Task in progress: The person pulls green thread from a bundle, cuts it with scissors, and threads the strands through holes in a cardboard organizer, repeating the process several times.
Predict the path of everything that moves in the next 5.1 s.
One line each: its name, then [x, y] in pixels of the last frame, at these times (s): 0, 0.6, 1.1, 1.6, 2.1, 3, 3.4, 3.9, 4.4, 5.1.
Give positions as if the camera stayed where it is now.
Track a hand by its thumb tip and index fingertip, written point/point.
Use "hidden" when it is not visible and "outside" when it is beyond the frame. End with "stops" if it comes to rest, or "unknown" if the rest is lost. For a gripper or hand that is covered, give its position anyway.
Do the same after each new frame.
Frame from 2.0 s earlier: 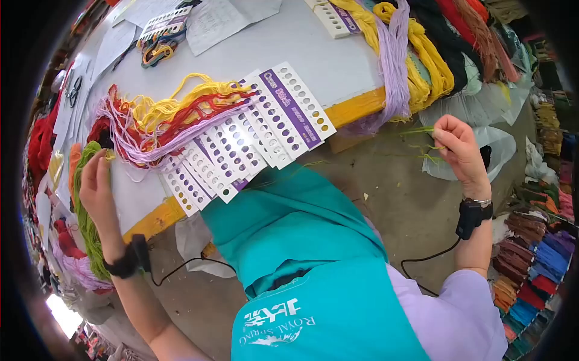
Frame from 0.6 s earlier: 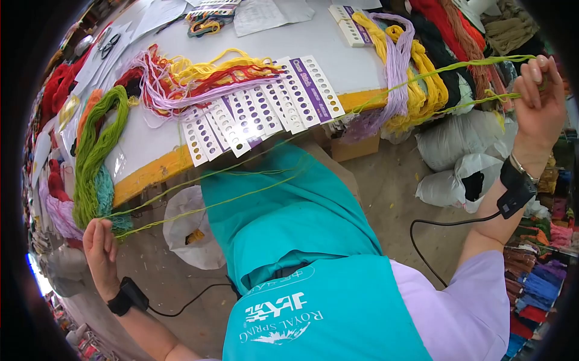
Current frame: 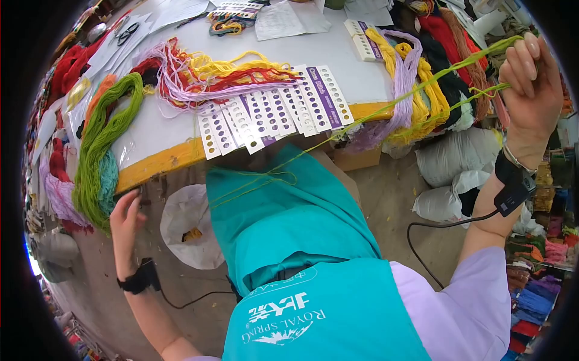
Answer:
green thread strands: [398, 99] [418, 80] [398, 68] [316, 87] [277, 144] [258, 121] [267, 112] [247, 125] [218, 145] [280, 140]
left hand: [135, 201]/[137, 193] [326, 130]/[336, 133] [257, 135]/[272, 141] [157, 139]/[171, 137] [167, 141]/[182, 144] [205, 152]/[235, 154] [168, 186]/[177, 194] [125, 206]/[130, 208] [93, 237]/[95, 239] [116, 237]/[120, 238]

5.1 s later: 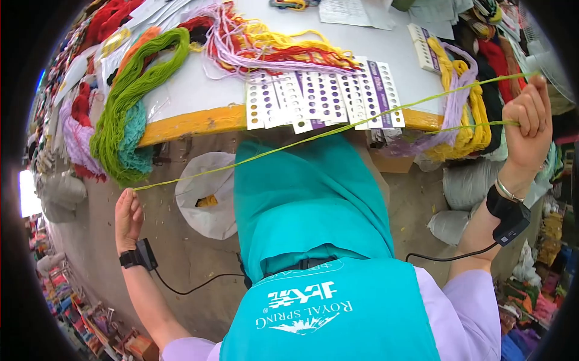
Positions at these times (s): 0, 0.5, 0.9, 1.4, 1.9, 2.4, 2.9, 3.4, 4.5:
green thread strands: [348, 127] [409, 114] [356, 158] [322, 176] [327, 182] [324, 187] [253, 198] [228, 204] [221, 198]
left hand: [130, 192]/[134, 193] [299, 115]/[317, 129] [226, 177]/[226, 185] [201, 196]/[201, 202] [224, 196]/[223, 199] [241, 202]/[241, 203] [245, 202]/[243, 201] [142, 223]/[142, 227] [104, 226]/[104, 230]

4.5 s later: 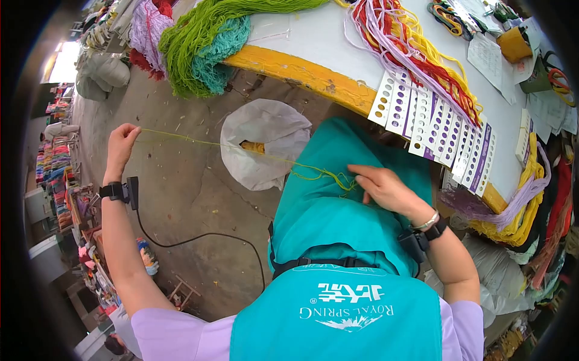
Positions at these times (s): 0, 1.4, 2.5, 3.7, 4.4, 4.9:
green thread strands: [294, 164] [344, 184] [329, 173] [248, 153] [359, 189] [359, 189]
scissors with red and yellow handles: hidden hidden [381, 207] [334, 181] [497, 117] hidden
left hand: [138, 128]/[134, 132] [206, 127]/[203, 133] [157, 118]/[162, 118] [64, 147]/[67, 144] [118, 123]/[122, 125] [183, 87]/[188, 89]

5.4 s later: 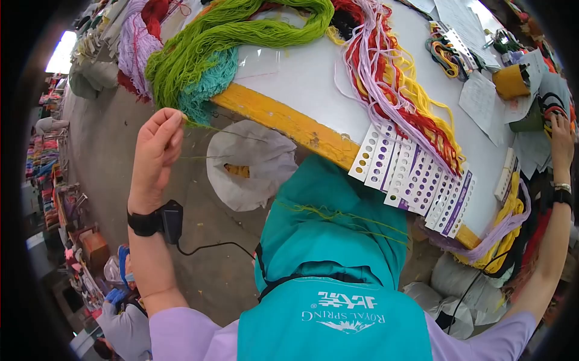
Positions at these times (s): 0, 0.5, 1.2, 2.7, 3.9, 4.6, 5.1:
green thread strands: [339, 215] [339, 215] [339, 215] [475, 244] [489, 177] [498, 218] [476, 209]
left hand: [176, 115]/[183, 118] [232, 30]/[240, 30] [304, 64]/[309, 58] [447, 282]/[438, 281] [481, 221]/[494, 186] [499, 303]/[510, 283] [379, 279]/[365, 284]
right hand: [550, 127]/[554, 122] [559, 145]/[557, 127] [422, 256]/[425, 247] [538, 320]/[525, 329] [550, 230]/[538, 236] unknown

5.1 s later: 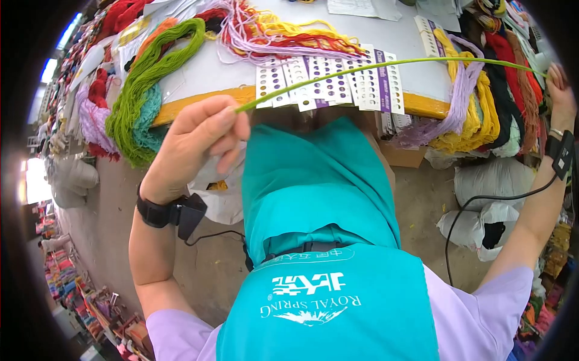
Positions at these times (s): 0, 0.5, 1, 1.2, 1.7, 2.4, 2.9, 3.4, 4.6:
green thread strands: [394, 62] [368, 25] [499, 103] [474, 152] [257, 96] [287, 68] [293, 63] [287, 71] [265, 75]
white and purple organizer card: [265, 83] [265, 83] [265, 83] [265, 83] [265, 83] [262, 82] [276, 86] [277, 88] [273, 92]
left hand: [231, 109]/[241, 133] [181, 71]/[198, 82] [412, 169]/[424, 164] [422, 175]/[429, 173] [239, 80]/[248, 82] [238, 69]/[249, 67] [256, 78]/[259, 78] [252, 67]/[261, 68] [249, 58]/[246, 64]

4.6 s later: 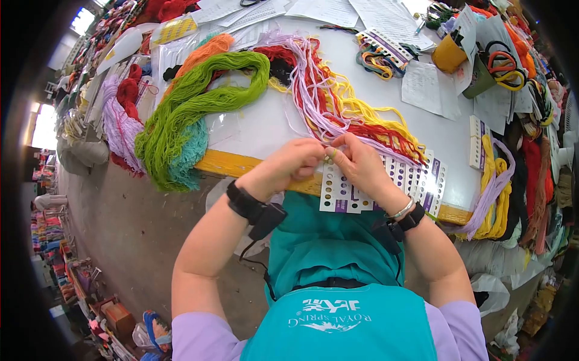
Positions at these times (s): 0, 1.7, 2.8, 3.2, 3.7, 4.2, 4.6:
green thread strands: [328, 158] [300, 103] stops
green thread bundle: [179, 106] [179, 106] [179, 106] [179, 106] [179, 106] [187, 105] [161, 102]

